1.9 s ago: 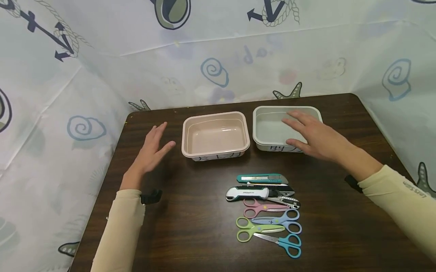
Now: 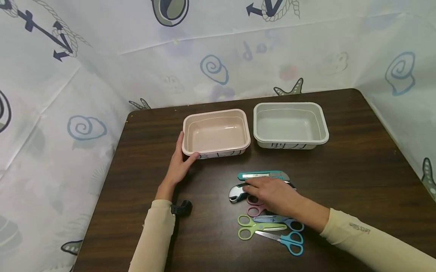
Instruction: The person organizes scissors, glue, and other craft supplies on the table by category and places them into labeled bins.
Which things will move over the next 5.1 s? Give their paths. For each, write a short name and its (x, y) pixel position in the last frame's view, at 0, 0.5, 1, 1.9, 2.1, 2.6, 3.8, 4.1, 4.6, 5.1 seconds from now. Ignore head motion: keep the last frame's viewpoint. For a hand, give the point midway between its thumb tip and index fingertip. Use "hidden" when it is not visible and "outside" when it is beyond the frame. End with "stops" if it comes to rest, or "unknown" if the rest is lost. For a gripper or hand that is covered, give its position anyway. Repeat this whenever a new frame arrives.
white and black utility knife: (245, 190) (234, 161) (225, 144) (221, 146) stops
right hand: (244, 192) (235, 167) (226, 145) (214, 143) (214, 143) (214, 143) (243, 162) (259, 169) (264, 172) (266, 174)

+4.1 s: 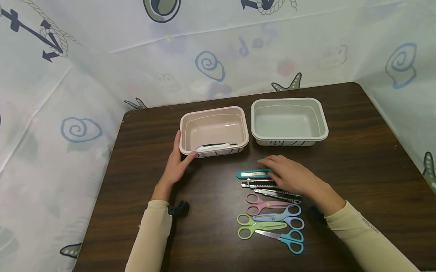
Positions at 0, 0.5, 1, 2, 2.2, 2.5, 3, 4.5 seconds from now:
teal utility knife: (258, 174) (260, 174) (261, 174) (243, 154) (236, 145) (227, 136) (219, 134) (219, 140)
right hand: (257, 168) (263, 171) (265, 173) (248, 151) (241, 144) (231, 135) (219, 133) (222, 139)

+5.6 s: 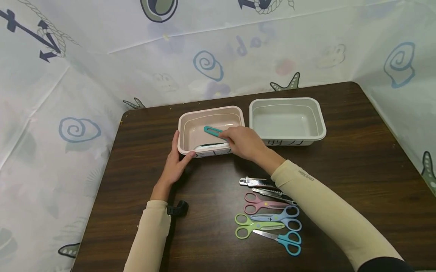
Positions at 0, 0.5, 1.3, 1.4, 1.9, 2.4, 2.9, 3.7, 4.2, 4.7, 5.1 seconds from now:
teal utility knife: (218, 134) (227, 133) stops
wide black and silver utility knife: (262, 183) (262, 183) (262, 183) (262, 183) (265, 182) (266, 185) (264, 184) (242, 143) (228, 132) (217, 134) (215, 140)
right hand: (217, 138) (230, 156) (266, 182) (267, 182) (267, 182) (266, 183) (264, 181) (245, 143) (228, 133) (214, 133) (212, 137)

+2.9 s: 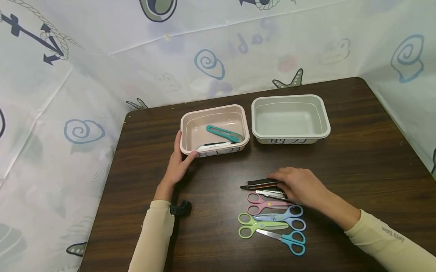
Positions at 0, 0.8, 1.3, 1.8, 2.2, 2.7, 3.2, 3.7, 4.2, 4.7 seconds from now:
wide black and silver utility knife: (266, 184) (243, 143) (229, 131) (219, 134) (216, 139) stops
right hand: (267, 181) (247, 143) (230, 133) (216, 133) (214, 137) (215, 136) (213, 134) (225, 133) (265, 171) (279, 193)

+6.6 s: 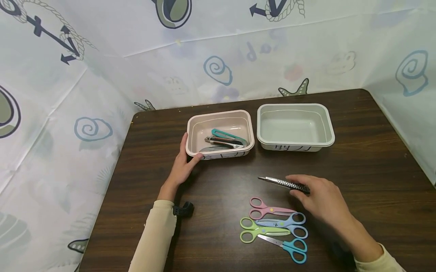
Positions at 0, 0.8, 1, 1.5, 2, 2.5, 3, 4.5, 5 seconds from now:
slim patterned metal utility knife: (284, 184) (254, 150) (247, 141) (229, 134) (223, 136) (224, 138) (224, 138) (229, 134) (229, 134)
right hand: (282, 184) (257, 151) (248, 142) (230, 133) (221, 134) (224, 135) (225, 135) (242, 166) (260, 205)

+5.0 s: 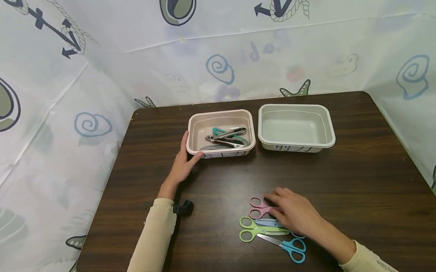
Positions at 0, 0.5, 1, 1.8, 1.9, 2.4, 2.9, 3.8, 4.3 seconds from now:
pink scissors: (268, 209) (269, 209) (269, 209) (270, 204) (271, 198) (283, 157) (290, 131) (290, 139) (288, 139)
right hand: (260, 204) (265, 208) (267, 210) (269, 203) (271, 198) (282, 158) (287, 133) (284, 134) (283, 135)

